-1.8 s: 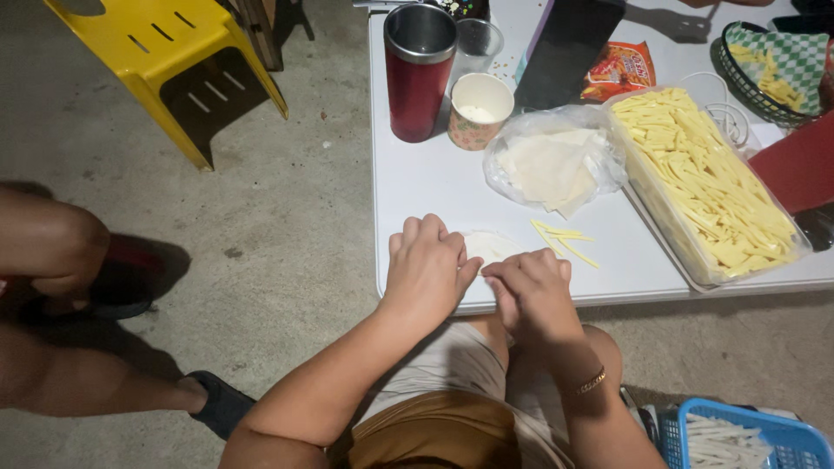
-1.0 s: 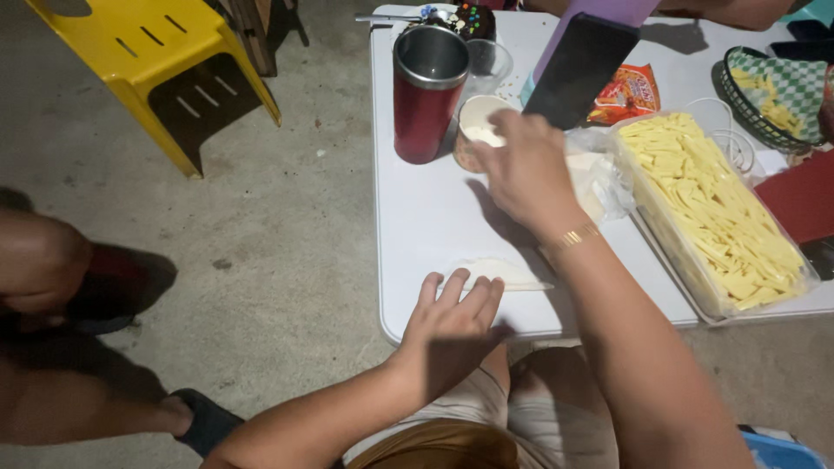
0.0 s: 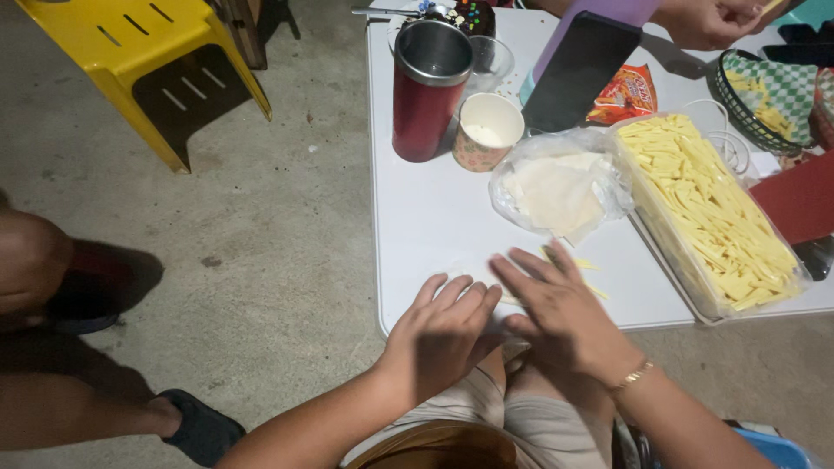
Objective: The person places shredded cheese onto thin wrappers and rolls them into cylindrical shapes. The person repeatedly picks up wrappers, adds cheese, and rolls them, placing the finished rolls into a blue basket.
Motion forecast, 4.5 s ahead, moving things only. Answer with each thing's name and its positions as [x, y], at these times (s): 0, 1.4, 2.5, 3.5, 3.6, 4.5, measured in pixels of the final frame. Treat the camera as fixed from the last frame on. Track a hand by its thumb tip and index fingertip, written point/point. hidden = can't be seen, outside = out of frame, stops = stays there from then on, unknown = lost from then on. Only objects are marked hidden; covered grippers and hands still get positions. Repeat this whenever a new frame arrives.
thin white wrapper rolled with cheese: [502, 294] [503, 288] [508, 272] [522, 302] [531, 294] hidden
left hand: [505, 334]/[492, 285] [473, 328]/[500, 279] [482, 293]/[498, 253] [530, 376]/[523, 284] [541, 374]/[527, 264] [556, 226]/[558, 214]
right hand: [505, 320]/[493, 260] [528, 320]/[516, 266] [511, 295]/[519, 257] [550, 322]/[548, 299] [544, 313]/[546, 286] [792, 462]/outside

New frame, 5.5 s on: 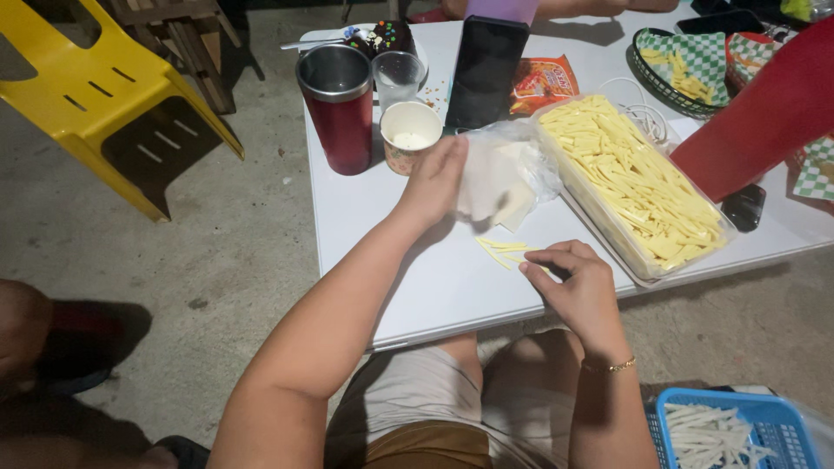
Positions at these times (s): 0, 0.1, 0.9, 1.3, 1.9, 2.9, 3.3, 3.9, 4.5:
thin white wrapper: [483, 180] [472, 179] [435, 271] [407, 279] [412, 278] [420, 274] [419, 273] [417, 268] [412, 273]
yellow cheese strip: [526, 266] [529, 265] [517, 246] [402, 300] [415, 297] hidden hidden hidden hidden
left hand: [462, 142]/[466, 146] [463, 138]/[477, 155] [431, 314]/[439, 300] [418, 335]/[417, 323] [411, 327]/[411, 315] [411, 306]/[409, 295] [410, 298]/[402, 291] [415, 282]/[393, 289] [408, 320]/[423, 273]
right hand: [526, 269]/[531, 257] [526, 269]/[530, 259] [534, 250]/[534, 242] [419, 306]/[414, 292] [432, 304]/[425, 289] [428, 305]/[424, 293] [425, 304]/[426, 294] [425, 298]/[426, 290] [444, 275]/[445, 261]

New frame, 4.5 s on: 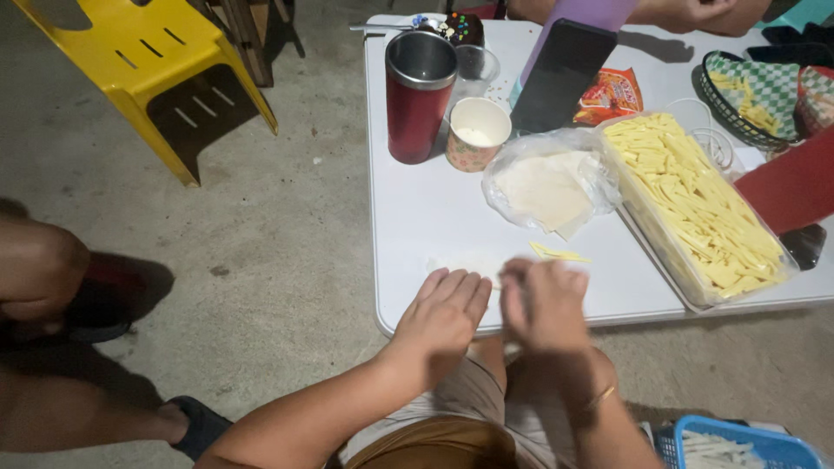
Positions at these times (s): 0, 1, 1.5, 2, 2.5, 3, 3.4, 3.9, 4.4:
thin white wrapper: [472, 274] [485, 268] [494, 269] [488, 263] [491, 252] [507, 305] [522, 275] [609, 303] hidden
left hand: [462, 320]/[483, 275] [492, 313]/[478, 268] [470, 313]/[478, 268] [461, 281]/[478, 261] [476, 261]/[484, 217] [482, 333]/[499, 282] [543, 353]/[516, 238] [569, 256]/[586, 202] [578, 214]/[563, 216]
right hand: [505, 280]/[507, 266] [503, 289]/[496, 258] [515, 287]/[514, 241] [502, 286]/[493, 263] [500, 271]/[504, 223] [520, 315]/[518, 303] [537, 297]/[541, 274] [653, 343]/[657, 332] [763, 448]/[780, 437]

